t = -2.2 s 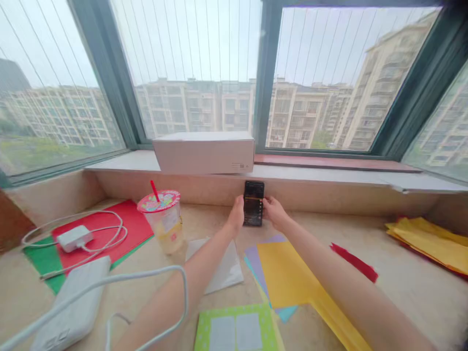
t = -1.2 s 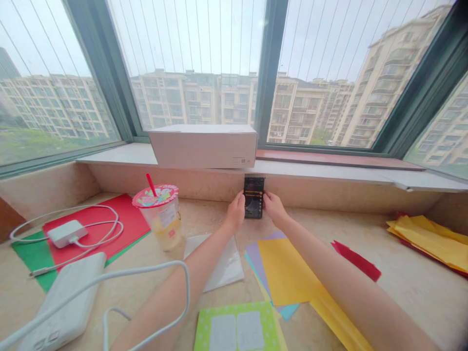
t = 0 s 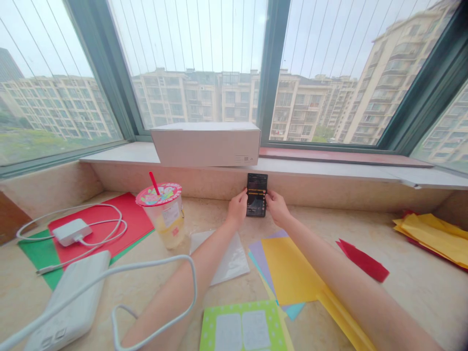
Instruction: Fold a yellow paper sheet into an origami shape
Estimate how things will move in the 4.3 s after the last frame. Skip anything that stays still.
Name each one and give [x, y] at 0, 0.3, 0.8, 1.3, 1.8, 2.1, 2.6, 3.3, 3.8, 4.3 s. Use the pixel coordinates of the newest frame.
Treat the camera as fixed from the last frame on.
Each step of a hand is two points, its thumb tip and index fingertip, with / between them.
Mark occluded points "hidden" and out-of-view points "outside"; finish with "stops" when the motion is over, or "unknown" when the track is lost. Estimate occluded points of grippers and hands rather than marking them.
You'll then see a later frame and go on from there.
creased yellow paper sheet: [346, 322] [346, 322] [346, 322] [346, 322] [346, 322] [346, 322] [346, 322] [372, 279] [303, 303] [200, 257]
clear plastic sleeve: [224, 259] [224, 259] [224, 259] [224, 259] [224, 259] [224, 259] [224, 259] [224, 259] [224, 259] outside
left hand: [247, 194]/[250, 189] [247, 197]/[249, 190] [246, 198]/[249, 190] [246, 200]/[249, 190] [245, 201]/[247, 190] [244, 200]/[247, 190] [234, 190]/[239, 182] [265, 237]/[268, 241] [275, 251]/[306, 281] [191, 243]/[195, 234]
right hand: [263, 194]/[260, 193] [264, 195]/[261, 192] [264, 194]/[262, 192] [263, 194]/[262, 192] [263, 194]/[262, 192] [264, 194]/[261, 191] [297, 217]/[291, 213] [397, 323]/[364, 293] [343, 345]/[298, 317] outside

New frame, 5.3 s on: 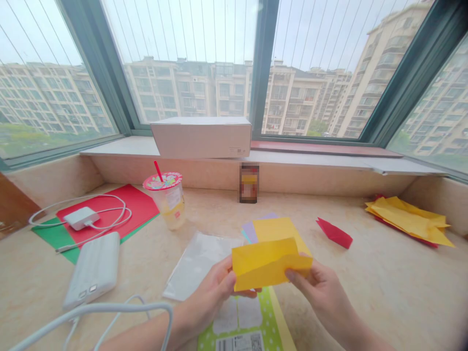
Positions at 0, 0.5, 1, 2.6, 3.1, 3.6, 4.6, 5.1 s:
creased yellow paper sheet: [269, 264] [277, 266] [382, 262] [378, 264] stops
yellow origami paper sheet: [279, 232] [279, 232] [279, 232] [274, 261] [273, 264] [274, 265] [272, 259] [277, 253]
green polka-dot paper pack: [241, 323] [241, 323] [259, 306] outside stops
left hand: [238, 272]/[258, 263] [249, 289]/[253, 261] [261, 319]/[267, 287] [254, 283]/[256, 289] [257, 288]/[252, 296] [256, 289]/[251, 294] unknown
right hand: [286, 270]/[279, 267] [297, 269]/[290, 260] [396, 303]/[380, 286] [284, 253]/[277, 252] [250, 210]/[246, 213] [247, 208]/[244, 209] [294, 277]/[280, 254] [309, 261]/[298, 256]

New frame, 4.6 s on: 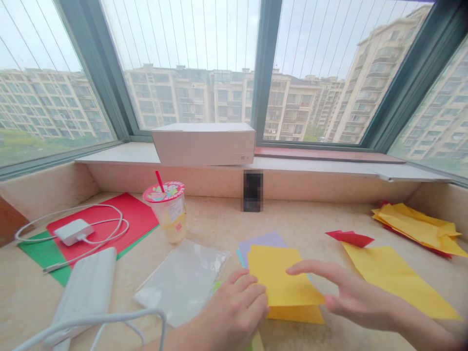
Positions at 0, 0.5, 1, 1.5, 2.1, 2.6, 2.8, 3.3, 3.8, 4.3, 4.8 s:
yellow origami paper sheet: [282, 276] [289, 271] [279, 282] [278, 290] [279, 287] [283, 296] [286, 298] [289, 294] [289, 296] [291, 320] [291, 318]
right hand: [309, 298]/[291, 269] [326, 280]/[313, 273] [314, 294]/[294, 268] [310, 296]/[307, 266] [314, 300]/[304, 279] [321, 302]/[308, 284] [322, 298]/[311, 280] [311, 324]/[292, 304] [310, 309]/[295, 292] [316, 308]/[287, 296] [310, 318]/[290, 294]

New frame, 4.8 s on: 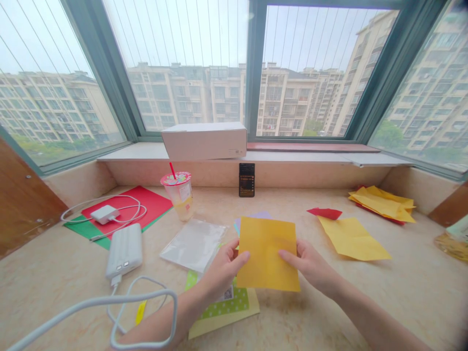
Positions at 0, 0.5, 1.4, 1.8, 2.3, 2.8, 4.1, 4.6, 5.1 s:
yellow origami paper sheet: [268, 253] [268, 254] [268, 251] [263, 247] [261, 231] [258, 223] [262, 228] [265, 226] [268, 236]
left hand: [256, 253]/[261, 244] [251, 246]/[258, 242] [250, 246]/[253, 234] [248, 240]/[246, 228] [242, 229]/[246, 226] [243, 231]/[245, 235] [249, 232]/[251, 227] [254, 237]/[255, 229] [264, 249]/[265, 245]
right hand: [279, 251]/[269, 244] [280, 252]/[269, 243] [281, 250]/[269, 238] [275, 245]/[274, 225] [277, 233]/[270, 226] [275, 228]/[271, 232] [277, 230]/[271, 224] [264, 237]/[255, 234] [286, 224]/[274, 223]

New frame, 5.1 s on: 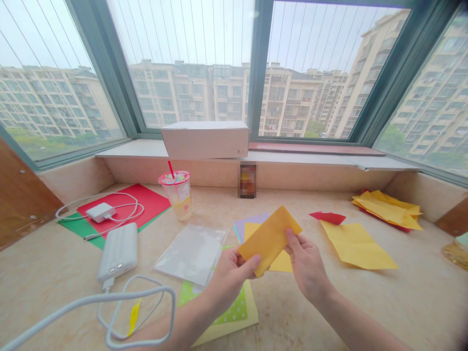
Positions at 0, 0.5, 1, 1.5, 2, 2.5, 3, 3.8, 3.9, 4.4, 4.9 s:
yellow origami paper sheet: [269, 241] [273, 247] [263, 275] [258, 269] [260, 265] [263, 274] [261, 268] [257, 262] [258, 262] [258, 268] [262, 248]
left hand: [264, 256]/[265, 251] [261, 258]/[261, 266] [262, 256]/[271, 274] [258, 252]/[265, 252] [258, 256]/[263, 257] [264, 261]/[265, 265] [256, 256]/[261, 263] [258, 252]/[260, 274] [258, 253]/[260, 275] [258, 255]/[263, 282] [262, 257]/[262, 249]
right hand: [288, 229]/[275, 227] [277, 252]/[266, 255] [275, 260]/[264, 257] [272, 268]/[260, 262] [275, 255]/[265, 247] [270, 260]/[264, 260] [267, 267]/[263, 275] [268, 270]/[265, 293] [268, 268]/[263, 290] [270, 298]/[258, 262] [277, 265]/[269, 275]

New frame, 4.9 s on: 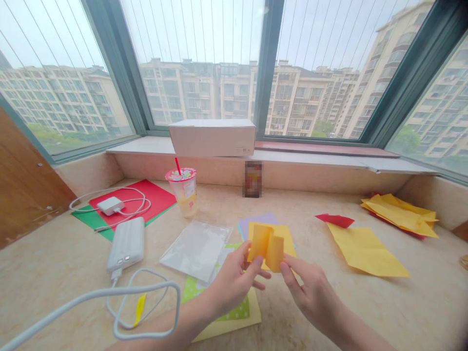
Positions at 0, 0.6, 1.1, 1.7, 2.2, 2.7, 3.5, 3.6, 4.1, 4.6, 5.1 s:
yellow origami paper sheet: [266, 248] [265, 259] [268, 266] [267, 262] [267, 262] [267, 261] [276, 271] [275, 270] [277, 277] [281, 276] [275, 268]
green polka-dot paper pack: [217, 290] [217, 290] [217, 275] [216, 268] stops
left hand: [266, 257]/[266, 249] [256, 260]/[259, 266] [260, 281]/[261, 287] [258, 293]/[270, 291] [261, 298]/[270, 289] [262, 299]/[272, 288] [267, 256]/[269, 241] [267, 258]/[270, 254] [264, 271]/[262, 280] [262, 268]/[262, 276] [270, 279]/[265, 273]
right hand: [282, 266]/[273, 275] [289, 277]/[276, 283] [276, 269]/[276, 277] [276, 265]/[275, 262] [283, 278]/[276, 272] [288, 279]/[271, 264] [283, 236]/[275, 236] [275, 238]/[269, 239] [278, 279]/[271, 277] [295, 317]/[285, 309] [288, 270]/[285, 278]

